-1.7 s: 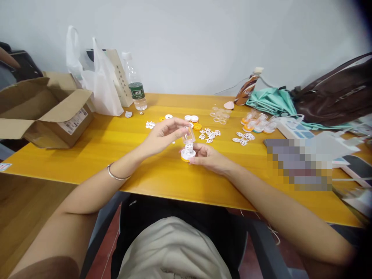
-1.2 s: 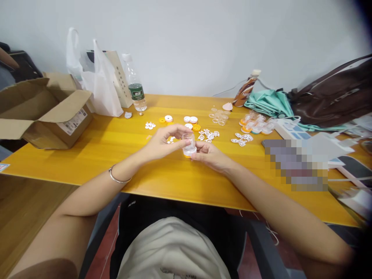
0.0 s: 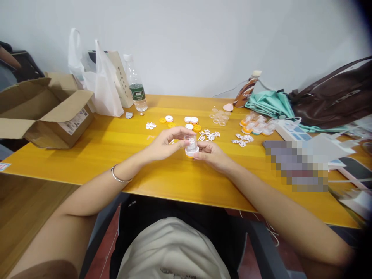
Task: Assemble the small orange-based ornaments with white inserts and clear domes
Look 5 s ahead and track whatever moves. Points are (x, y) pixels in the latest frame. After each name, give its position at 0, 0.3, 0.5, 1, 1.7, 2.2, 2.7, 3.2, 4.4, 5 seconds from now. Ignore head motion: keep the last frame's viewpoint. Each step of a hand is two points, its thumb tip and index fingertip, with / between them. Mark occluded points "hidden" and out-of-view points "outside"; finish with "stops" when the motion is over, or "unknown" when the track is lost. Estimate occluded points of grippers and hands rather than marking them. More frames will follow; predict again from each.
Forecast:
left hand: (190, 142)/(196, 135) (190, 140)/(199, 133) (191, 143)/(196, 134) (190, 143)/(198, 133) (186, 136)/(192, 120) (188, 138)/(191, 125) (188, 139)/(188, 127) (186, 136)/(191, 124) (188, 138)/(188, 119) (186, 134)/(191, 122)

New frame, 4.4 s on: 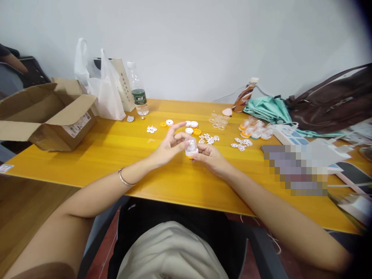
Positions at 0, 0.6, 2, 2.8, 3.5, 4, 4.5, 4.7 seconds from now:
left hand: (188, 143)/(188, 124) (186, 138)/(191, 127) (191, 152)/(199, 137) (190, 156)/(199, 137) (192, 150)/(189, 133) (192, 150)/(189, 136) (192, 152)/(190, 139) (192, 153)/(192, 141)
right hand: (191, 155)/(187, 151) (191, 154)/(188, 151) (192, 154)/(187, 153) (196, 150)/(186, 154) (195, 151)/(189, 153) (193, 150)/(188, 150) (194, 153)/(189, 153) (198, 154)/(190, 154)

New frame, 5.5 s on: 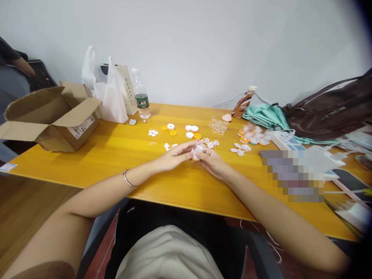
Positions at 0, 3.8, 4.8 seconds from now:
left hand: (195, 154)/(201, 142) (139, 140)/(146, 142) (183, 143)/(187, 146)
right hand: (195, 153)/(191, 152) (218, 204)/(210, 197) (201, 140)/(197, 142)

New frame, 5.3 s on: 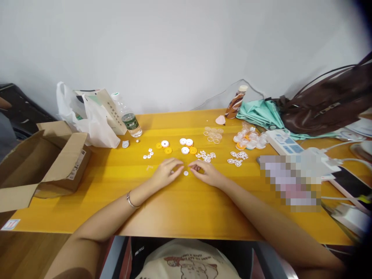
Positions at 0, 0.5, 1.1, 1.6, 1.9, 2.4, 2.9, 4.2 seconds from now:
round orange base with white top: (165, 143) (165, 143) (165, 143) (186, 179) (188, 179) (189, 181) (190, 179) (188, 176)
left hand: (182, 168)/(185, 165) (161, 148)/(162, 143) (166, 146)/(166, 140) (189, 186)/(189, 177) (190, 186)/(190, 177) (191, 188)/(193, 176) (186, 185)/(189, 175) (170, 167)/(171, 167)
right hand: (192, 170)/(188, 168) (188, 177)/(185, 176) (190, 183)/(185, 176) (193, 192)/(190, 170) (190, 186)/(191, 174) (191, 187)/(190, 174) (192, 183)/(190, 177) (191, 181)/(186, 175)

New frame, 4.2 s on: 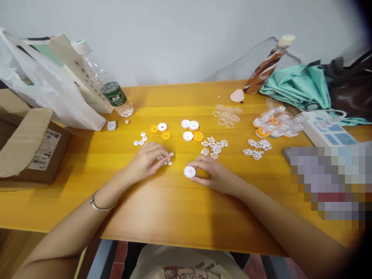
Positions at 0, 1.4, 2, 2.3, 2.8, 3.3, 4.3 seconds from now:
left hand: (166, 158)/(168, 159) (186, 175)/(189, 172) (188, 173)/(190, 172) (188, 173)/(190, 171) (188, 173)/(190, 170) (187, 172)/(189, 172) (185, 176)/(190, 171)
right hand: (193, 177)/(187, 169) (193, 170)/(192, 172) (197, 170)/(194, 170) (196, 169)/(194, 169) (193, 175)/(192, 168) stops

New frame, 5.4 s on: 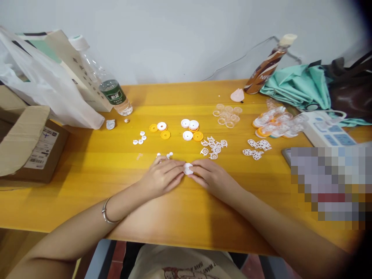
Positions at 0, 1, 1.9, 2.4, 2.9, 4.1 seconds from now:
left hand: (180, 174)/(185, 170) (171, 153)/(172, 154) (181, 174)/(187, 172) (180, 173)/(187, 171) (180, 174)/(187, 171) (169, 165)/(171, 163)

